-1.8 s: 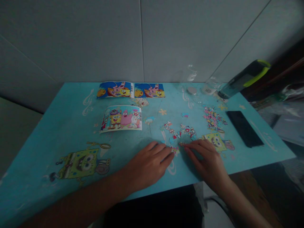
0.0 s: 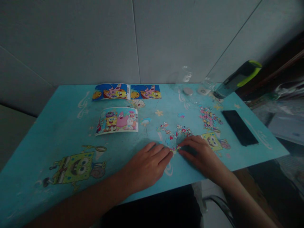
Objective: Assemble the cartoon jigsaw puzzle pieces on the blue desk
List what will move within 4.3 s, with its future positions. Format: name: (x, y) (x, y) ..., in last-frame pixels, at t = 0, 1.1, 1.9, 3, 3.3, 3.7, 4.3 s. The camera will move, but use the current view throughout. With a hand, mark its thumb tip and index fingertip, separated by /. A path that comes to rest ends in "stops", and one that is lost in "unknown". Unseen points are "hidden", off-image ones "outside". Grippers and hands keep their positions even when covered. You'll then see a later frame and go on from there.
right hand: (182, 152)/(180, 148) (179, 152)/(177, 149) (203, 145)/(199, 141) (196, 147)/(193, 143) (196, 148)/(193, 144) (195, 152)/(191, 146) (175, 161)/(168, 154)

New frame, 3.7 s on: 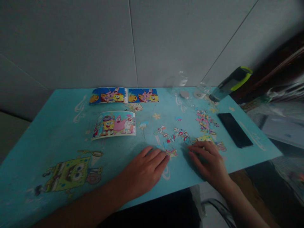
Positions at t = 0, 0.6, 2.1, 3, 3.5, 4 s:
left hand: (163, 167)/(170, 158) (162, 169)/(168, 161) (140, 175)/(146, 162) stops
right hand: (192, 155)/(188, 149) (173, 164)/(165, 158) stops

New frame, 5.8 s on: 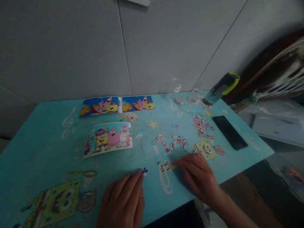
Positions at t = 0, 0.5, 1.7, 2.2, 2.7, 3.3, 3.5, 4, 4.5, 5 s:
light blue puzzle piece: hidden hidden (194, 135) (191, 138) (189, 139) (189, 140) (188, 140) (188, 141) (182, 148) (181, 148)
right hand: (185, 168)/(178, 161) (189, 152)/(188, 146) (197, 139)/(194, 136) (195, 141)/(193, 137) (194, 141)/(192, 138) (195, 141)/(192, 138) (194, 141)/(192, 138) (193, 142)/(191, 139) (188, 150)/(184, 147) (187, 150)/(183, 148)

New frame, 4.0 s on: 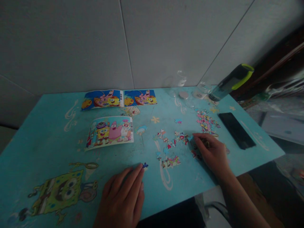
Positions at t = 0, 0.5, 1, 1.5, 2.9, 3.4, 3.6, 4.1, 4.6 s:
light blue puzzle piece: (190, 137) (185, 145) (183, 145) (165, 150) (170, 153) (164, 150) (147, 141) (139, 136) (138, 136)
left hand: (139, 186)/(146, 170) (140, 187)/(146, 170) (139, 186)/(146, 170) (141, 185)/(147, 170) (140, 186)/(147, 170) (142, 188)/(148, 173) (149, 201)/(156, 187) (131, 145)/(133, 145) (130, 147)/(135, 138)
right hand: (196, 139)/(194, 136) (191, 147)/(186, 144) (190, 147)/(185, 144) (171, 155)/(166, 149) (176, 152)/(171, 148) (168, 149)/(165, 145) (152, 139)/(148, 137) (147, 134)/(143, 135) (143, 137)/(141, 136)

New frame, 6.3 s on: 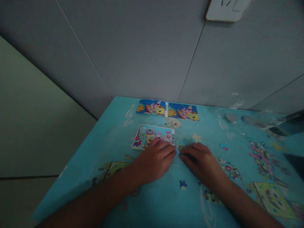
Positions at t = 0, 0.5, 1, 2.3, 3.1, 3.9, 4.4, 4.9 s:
light blue puzzle piece: (178, 152) (178, 152) (205, 143) stops
left hand: (173, 161)/(179, 154) (173, 161)/(179, 155) (171, 160)/(179, 155) (165, 160)/(176, 154) stops
right hand: (182, 156)/(180, 154) (182, 157)/(179, 152) (207, 147)/(206, 144) (249, 144)/(244, 141) (236, 146)/(232, 143) (236, 146)/(231, 144) (235, 146)/(230, 144) (233, 146)/(228, 145)

